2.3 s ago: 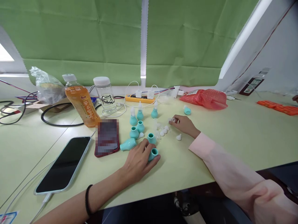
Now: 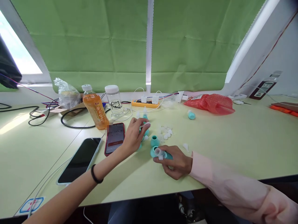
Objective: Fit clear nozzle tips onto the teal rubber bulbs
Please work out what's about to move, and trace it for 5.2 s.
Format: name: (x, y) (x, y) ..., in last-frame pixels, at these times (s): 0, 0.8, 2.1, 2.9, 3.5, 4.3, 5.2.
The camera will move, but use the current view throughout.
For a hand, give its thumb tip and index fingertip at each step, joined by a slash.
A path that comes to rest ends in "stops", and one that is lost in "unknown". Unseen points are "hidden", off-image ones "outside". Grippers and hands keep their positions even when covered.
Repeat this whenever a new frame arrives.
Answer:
teal rubber bulb: (169, 158) (170, 150) outside (165, 171) (166, 165) hidden (169, 168)
clear plastic nozzle collar: (159, 153) (164, 139) outside (167, 152) (166, 150) (167, 151) hidden
left hand: (148, 125)/(149, 123) (164, 132)/(164, 128) outside (172, 158)/(175, 162) (169, 149)/(171, 156) (169, 152)/(172, 157) (169, 152)/(173, 159)
right hand: (166, 163)/(155, 163) (164, 154)/(165, 136) outside (174, 162)/(170, 160) (170, 154)/(167, 153) (173, 158)/(169, 154) (174, 156)/(172, 154)

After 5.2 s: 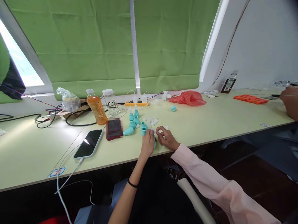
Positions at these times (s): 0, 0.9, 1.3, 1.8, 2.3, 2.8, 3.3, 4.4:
teal rubber bulb: (155, 142) (153, 141) (138, 131) (135, 132) (140, 135) (139, 131) (138, 131) (148, 130)
clear plastic nozzle collar: hidden (161, 144) (144, 137) (143, 136) (147, 140) (146, 134) (149, 130) hidden
left hand: (153, 131)/(156, 135) (161, 148)/(161, 142) (144, 141)/(144, 133) (143, 139)/(139, 134) (146, 139)/(146, 142) (146, 139)/(149, 133) (144, 137)/(145, 138) (149, 136)/(153, 137)
right hand: (157, 133)/(157, 134) (149, 122)/(149, 123) (148, 122)/(148, 122) (143, 137)/(145, 132) (144, 140)/(149, 141) (143, 137)/(150, 137) (145, 127)/(153, 131) (148, 115)/(148, 114)

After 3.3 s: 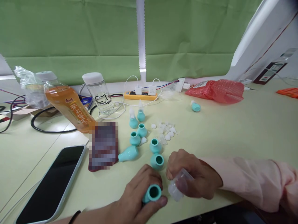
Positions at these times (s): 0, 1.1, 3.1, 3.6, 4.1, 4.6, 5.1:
teal rubber bulb: (152, 194) (176, 182) (174, 164) (174, 164) (174, 164) (174, 164) (167, 125)
teal rubber bulb: (196, 108) (196, 108) (196, 108) (184, 104) (166, 194) (150, 186) (148, 176)
teal rubber bulb: (156, 146) (156, 146) (156, 146) (156, 146) (156, 146) (150, 138) (152, 118)
teal rubber bulb: (157, 161) (157, 161) (157, 161) (157, 161) (157, 161) (150, 151) (155, 125)
clear plastic nozzle collar: hidden hidden hidden (160, 95) (146, 185) (144, 170) (151, 158)
translucent white nozzle tip: hidden hidden hidden (150, 89) (134, 182) (142, 158) (153, 147)
left hand: (165, 203)/(167, 201) (175, 191)/(181, 188) unknown
right hand: (172, 182)/(186, 182) (162, 123)/(161, 120) (191, 107)/(194, 102) (185, 115)/(177, 97) (172, 220)/(165, 189) (164, 208)/(147, 164) (160, 142)/(150, 131)

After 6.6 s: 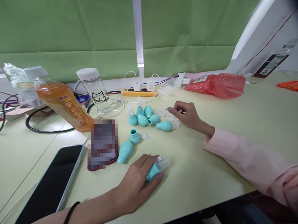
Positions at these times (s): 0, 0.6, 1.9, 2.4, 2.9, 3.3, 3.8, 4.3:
teal rubber bulb: (153, 172) (145, 168) stops
clear plastic nozzle collar: (163, 163) (158, 161) stops
left hand: (160, 173)/(163, 164) (157, 167)/(156, 160) (155, 166)/(157, 161) stops
right hand: (167, 112)/(175, 117) (157, 170)/(151, 159) (165, 165)/(159, 163) (163, 161)/(159, 162) (165, 164)/(159, 163) (164, 162)/(158, 161) (165, 164)/(160, 162) (162, 159)/(163, 161)

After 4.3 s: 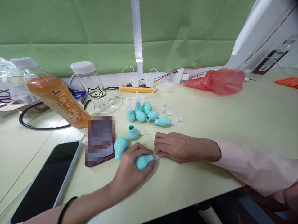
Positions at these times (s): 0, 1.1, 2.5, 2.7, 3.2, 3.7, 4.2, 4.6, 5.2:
teal rubber bulb: (144, 162) (141, 161) (148, 152) (146, 150) (144, 153) (146, 149) stops
teal rubber bulb: (138, 108) (138, 108) (138, 108) (138, 108) (138, 108) (137, 106) (172, 96) (166, 165) (172, 171)
clear plastic nozzle collar: (157, 156) (160, 155) (174, 105) (176, 102) hidden hidden hidden hidden hidden
clear plastic nozzle collar: (138, 101) (138, 101) (138, 101) (138, 101) (138, 101) (151, 92) (179, 72) (159, 172) (163, 175)
translucent white nozzle tip: (137, 96) (137, 96) (137, 96) (137, 96) (137, 96) (136, 94) (186, 53) (153, 178) (154, 181)
left hand: (152, 160)/(154, 157) (151, 156)/(150, 155) (148, 159)/(152, 146) (147, 155)/(150, 146) (147, 156)/(150, 146) (147, 156)/(149, 140) (145, 162)/(147, 151) (153, 173)/(151, 180) (153, 172)/(151, 188)
right hand: (160, 155)/(160, 157) (155, 164)/(154, 158) (165, 105)/(170, 109) (167, 104)/(173, 103) (170, 103)/(174, 103) (138, 108)/(134, 100) (170, 94)/(165, 82) (175, 179)/(163, 191) (162, 187)/(157, 182)

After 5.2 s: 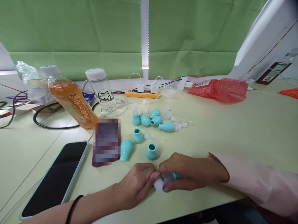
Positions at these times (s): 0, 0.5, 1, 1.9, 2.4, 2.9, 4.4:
teal rubber bulb: (176, 175) (174, 175) (181, 149) (174, 157) (173, 156) (167, 158) (157, 166)
smartphone in light blue case: (56, 179) (56, 179) (56, 179) (56, 179) (57, 169) (59, 158) (59, 158)
clear plastic nozzle collar: (168, 179) (167, 177) (167, 136) (162, 144) (162, 143) (167, 149) (169, 158)
translucent white nozzle tip: (159, 184) (158, 180) (158, 131) (152, 130) stops
left hand: (158, 175)/(156, 191) (156, 168)/(152, 181) (160, 179)/(165, 168) (156, 182)/(158, 175) unknown
right hand: (167, 191)/(162, 185) (161, 189)/(158, 179) (162, 129)/(160, 137) (160, 147)/(160, 141) (161, 148)/(159, 143) (164, 157)/(167, 149) (159, 160)/(167, 162)

